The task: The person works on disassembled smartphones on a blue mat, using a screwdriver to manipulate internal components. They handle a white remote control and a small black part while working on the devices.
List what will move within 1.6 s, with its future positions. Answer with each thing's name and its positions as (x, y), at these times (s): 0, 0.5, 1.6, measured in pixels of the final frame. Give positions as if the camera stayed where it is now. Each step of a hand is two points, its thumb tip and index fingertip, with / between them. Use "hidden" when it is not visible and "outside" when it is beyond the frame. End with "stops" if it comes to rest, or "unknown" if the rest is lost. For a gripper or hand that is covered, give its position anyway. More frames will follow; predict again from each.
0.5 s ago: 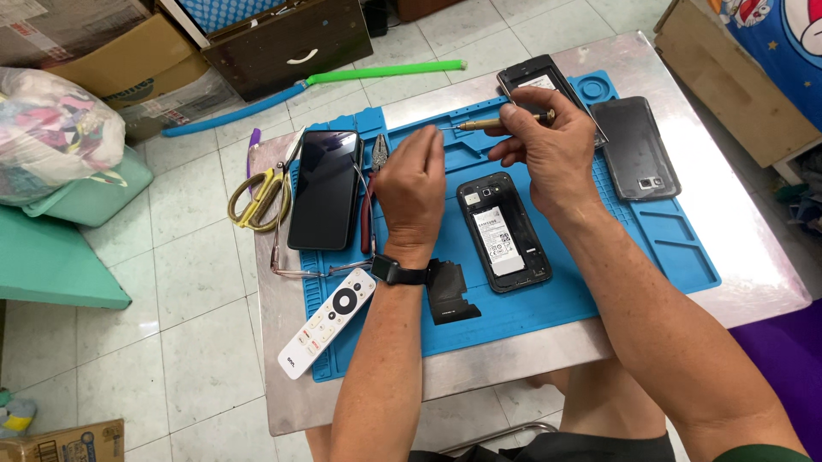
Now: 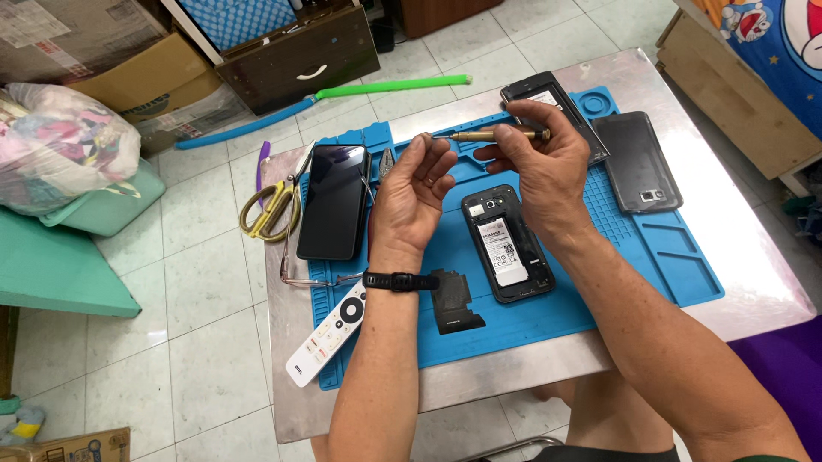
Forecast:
gold precision screwdriver: (493, 135) (488, 138) (479, 145)
right hand: (500, 127)/(512, 107) (492, 132)/(502, 109) (486, 141)/(490, 118)

